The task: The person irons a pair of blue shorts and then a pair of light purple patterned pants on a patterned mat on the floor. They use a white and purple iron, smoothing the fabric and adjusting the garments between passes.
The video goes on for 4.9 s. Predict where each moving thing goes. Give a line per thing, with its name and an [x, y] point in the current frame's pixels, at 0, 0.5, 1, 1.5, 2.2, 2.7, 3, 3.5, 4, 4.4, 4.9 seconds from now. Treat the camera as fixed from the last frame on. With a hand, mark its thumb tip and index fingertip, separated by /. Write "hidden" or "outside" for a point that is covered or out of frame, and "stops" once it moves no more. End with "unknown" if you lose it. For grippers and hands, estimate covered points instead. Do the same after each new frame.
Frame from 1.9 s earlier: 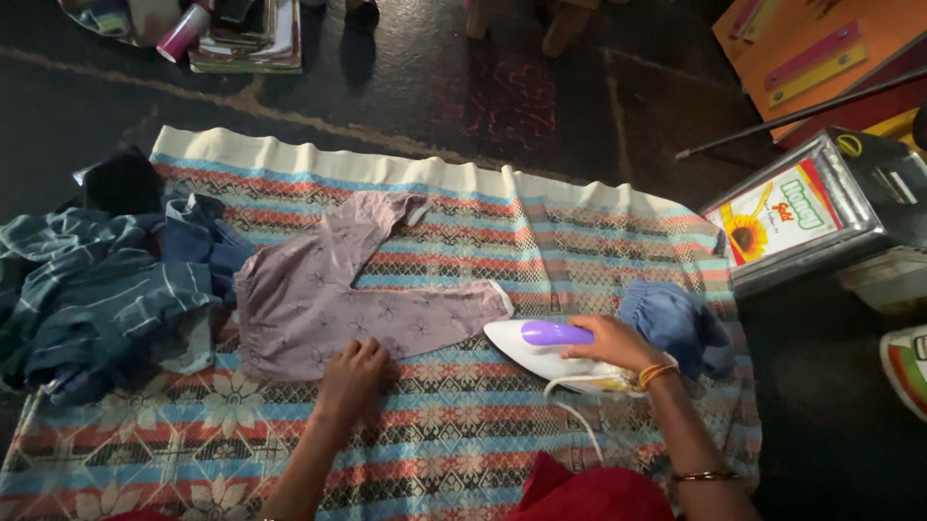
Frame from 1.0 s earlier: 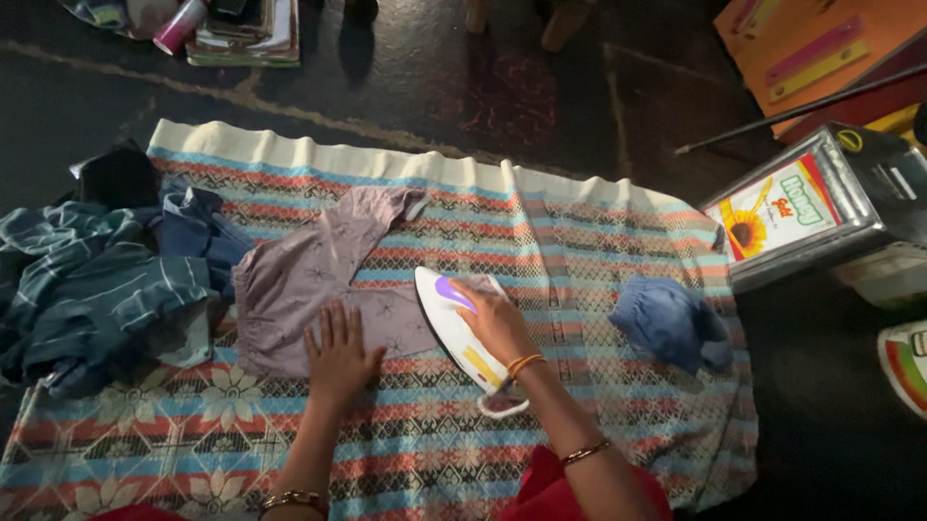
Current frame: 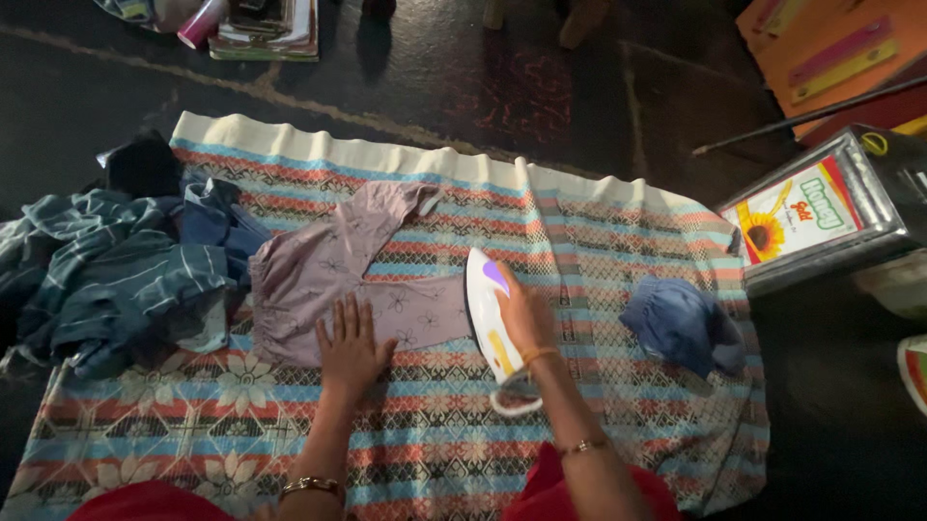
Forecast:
white and purple iron: [494, 311] [501, 326] [505, 300] [507, 296] [488, 312] [472, 338] [456, 306] [449, 331] [444, 334] [443, 329] [488, 309]
left hand: [393, 336]/[363, 299] [392, 340]/[362, 301] [393, 340]/[364, 302] [391, 341]/[362, 302] [390, 341]/[361, 302] [391, 342]/[362, 302] [389, 341]/[361, 302] [399, 335]/[384, 292] [390, 339]/[362, 291] [378, 327]/[367, 294] [396, 309]/[392, 287]
right hand: [497, 296]/[501, 268] [501, 305]/[505, 275] [507, 280]/[514, 256] [509, 277]/[516, 250] [485, 291]/[490, 260] [468, 322]/[470, 291] [450, 286]/[453, 255] [446, 317]/[445, 280] [443, 325]/[437, 288] [442, 315]/[438, 278] [489, 291]/[491, 257]

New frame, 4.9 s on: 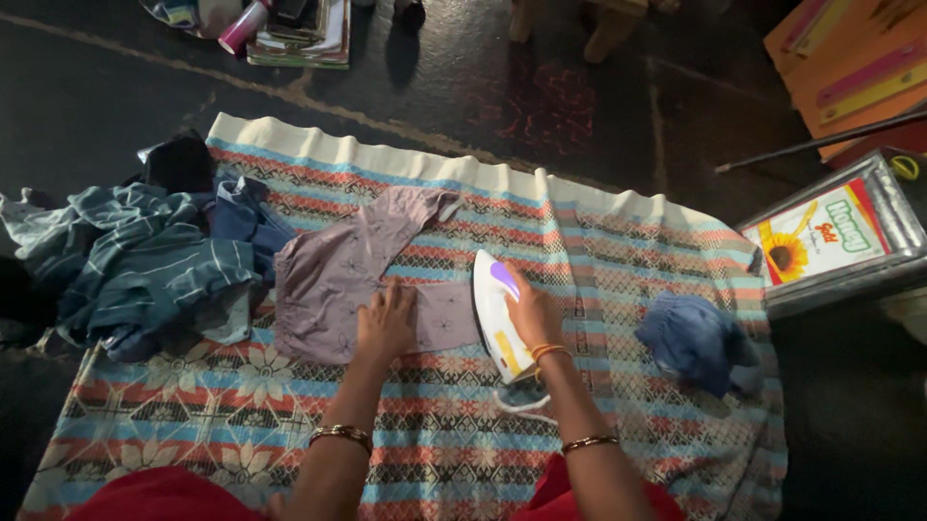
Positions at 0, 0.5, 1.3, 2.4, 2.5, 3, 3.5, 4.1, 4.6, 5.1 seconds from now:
white and purple iron: [503, 314] [517, 322] [506, 334] [519, 327] [524, 332] [611, 333] [623, 336] stops
light purple patterned pants: [369, 287] [369, 287] [369, 287] [369, 287] [369, 287] [369, 287] [377, 298] [376, 299] [383, 345] [378, 348]
left hand: [413, 310]/[409, 289] [417, 319]/[423, 293] [400, 317]/[397, 293] [400, 323]/[392, 285] [405, 328]/[395, 284] [360, 315]/[344, 283] [315, 304]/[303, 286] [302, 306]/[296, 293] [309, 364]/[300, 345] [307, 318]/[282, 306]
right hand: [505, 296]/[507, 262] [521, 305]/[524, 271] [503, 313]/[506, 274] [522, 311]/[525, 276] [528, 318]/[530, 283] [618, 320]/[630, 290] [524, 324]/[516, 312] [529, 325]/[527, 315] [554, 376]/[557, 372] [464, 302]/[465, 265]

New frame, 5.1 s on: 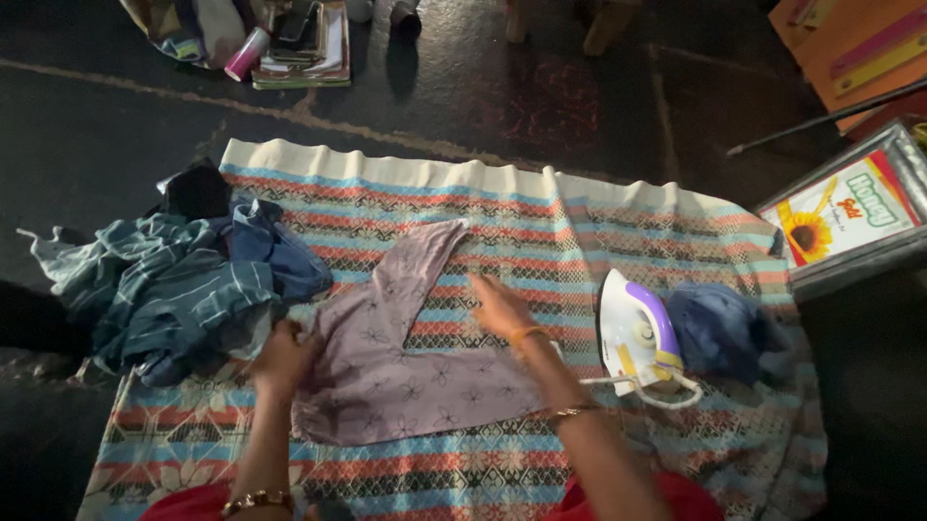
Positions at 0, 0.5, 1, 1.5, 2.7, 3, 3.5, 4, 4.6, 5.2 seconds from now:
white and purple iron: [636, 331] [636, 331] [636, 331] [636, 331] [636, 331] [636, 331] [636, 331] [638, 336] [567, 353] [541, 367]
light purple patterned pants: [391, 362] [393, 373] [405, 363] [402, 360] [421, 342] stops
left hand: [319, 337]/[294, 327] [327, 357]/[307, 346] [321, 331]/[300, 335] [305, 328]/[305, 320] [332, 335]/[311, 335] [334, 351]/[306, 336] [401, 379]/[411, 349] [463, 387]/[458, 351] [463, 392]/[451, 352] [450, 402]/[417, 343]
right hand: [471, 310]/[470, 273] [469, 276]/[455, 251] [531, 293]/[536, 290] [534, 281]/[521, 272] [560, 356]/[564, 338] [561, 370]/[565, 350] [590, 327]/[598, 312] [648, 329]/[672, 310] [575, 359]/[576, 332] [545, 372]/[551, 340]

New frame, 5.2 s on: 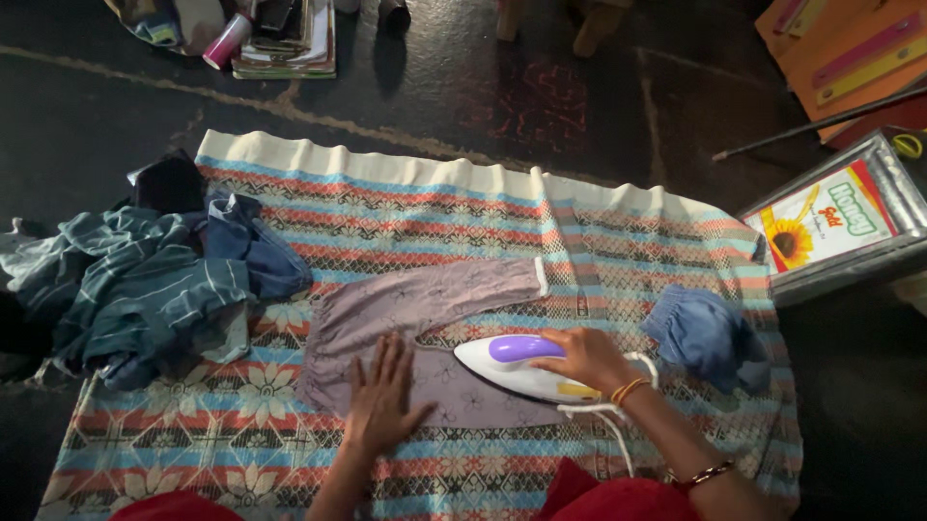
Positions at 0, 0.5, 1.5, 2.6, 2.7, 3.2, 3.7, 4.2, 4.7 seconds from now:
white and purple iron: [530, 366] [530, 360] [510, 380] [541, 357] [513, 382] [494, 383] [461, 333] [466, 316] [494, 311]
left hand: [438, 401]/[406, 341] [319, 354]/[299, 364] [305, 355]/[290, 357] [309, 355]/[298, 339] [307, 352]/[303, 342] [312, 344]/[309, 334] [324, 321]/[321, 308] [329, 336]/[308, 301] [419, 356]/[414, 331]
right hand: [534, 371]/[540, 339] [535, 360]/[546, 337] [516, 389]/[527, 365] [555, 360]/[553, 335] [519, 384]/[524, 358] [501, 392]/[513, 365] [472, 327]/[468, 286] [464, 299]/[462, 268] [497, 294]/[498, 264]

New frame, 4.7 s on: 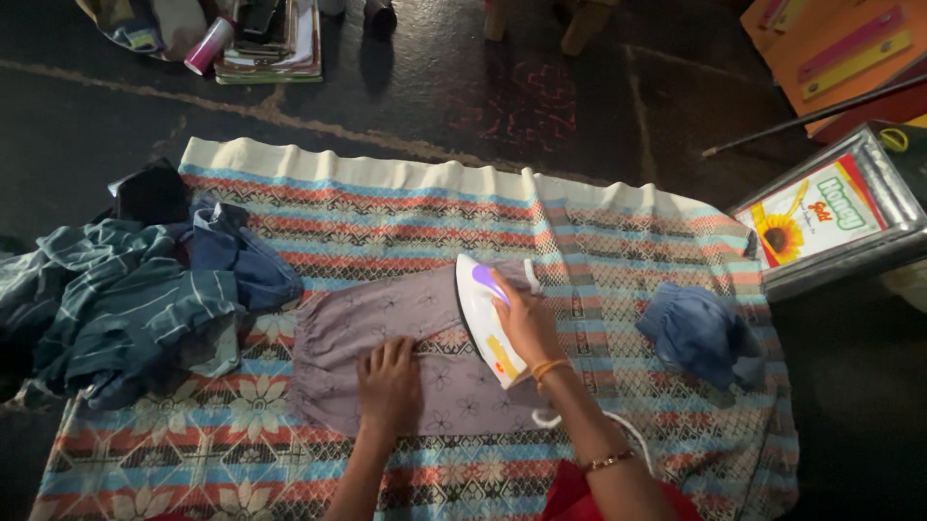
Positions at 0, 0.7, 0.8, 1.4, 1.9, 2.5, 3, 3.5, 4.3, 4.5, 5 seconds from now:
white and purple iron: [490, 318] [511, 327] [519, 329] [522, 337] [532, 305] [520, 298] [495, 316] [472, 326] [452, 326] [443, 311] [454, 331]
left hand: [415, 366]/[409, 340] [411, 360]/[405, 352] [408, 351]/[400, 333] [403, 358]/[374, 319] [403, 358]/[375, 319] [405, 359]/[377, 319] [407, 358]/[379, 319] [407, 357]/[379, 318] [410, 358]/[382, 318] [412, 359]/[383, 319] [325, 334]/[301, 331]
right hand: [492, 301]/[493, 271] [518, 309]/[521, 279] [526, 314]/[529, 282] [529, 322]/[533, 288] [536, 284]/[542, 255] [523, 277]/[532, 248] [496, 299]/[501, 267] [474, 314]/[475, 278] [458, 320]/[452, 278] [447, 302]/[442, 260] [451, 318]/[446, 271]

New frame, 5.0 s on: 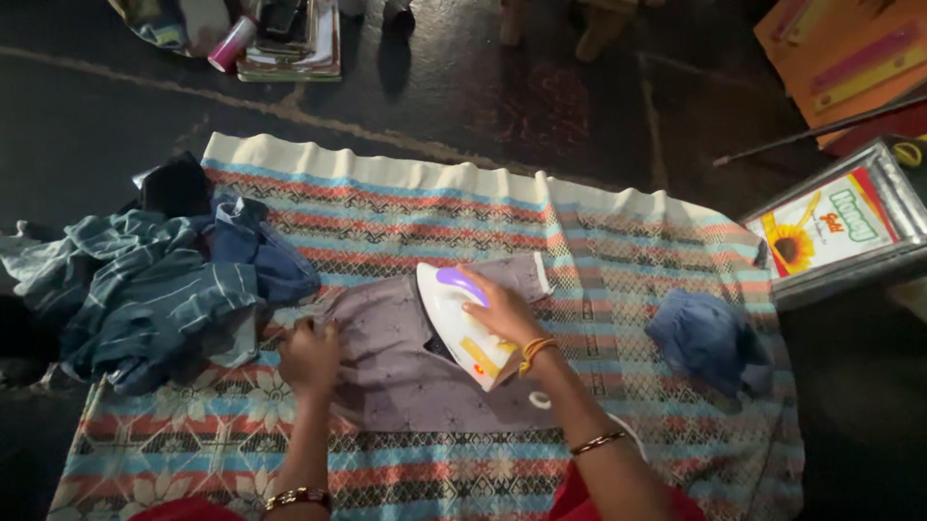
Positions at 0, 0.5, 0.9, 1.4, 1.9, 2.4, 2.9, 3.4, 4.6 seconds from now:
white and purple iron: [461, 323] [447, 299] [418, 325] [403, 340] [397, 357] [388, 353] [369, 334] [372, 348] [391, 364]
left hand: [332, 323]/[309, 320] [325, 322]/[309, 322] [324, 321]/[311, 323] [322, 324]/[313, 331] [324, 325]/[321, 327] [326, 341]/[320, 333] [319, 341]/[316, 340] [313, 333]/[317, 336] [321, 330]/[307, 325]
right hand: [458, 310]/[454, 263] [451, 290]/[450, 245] [418, 315]/[416, 274] [402, 331]/[398, 288] [400, 355]/[390, 307] [392, 350]/[379, 305] [377, 330]/[362, 285] [377, 341]/[360, 296] [390, 361]/[383, 318]

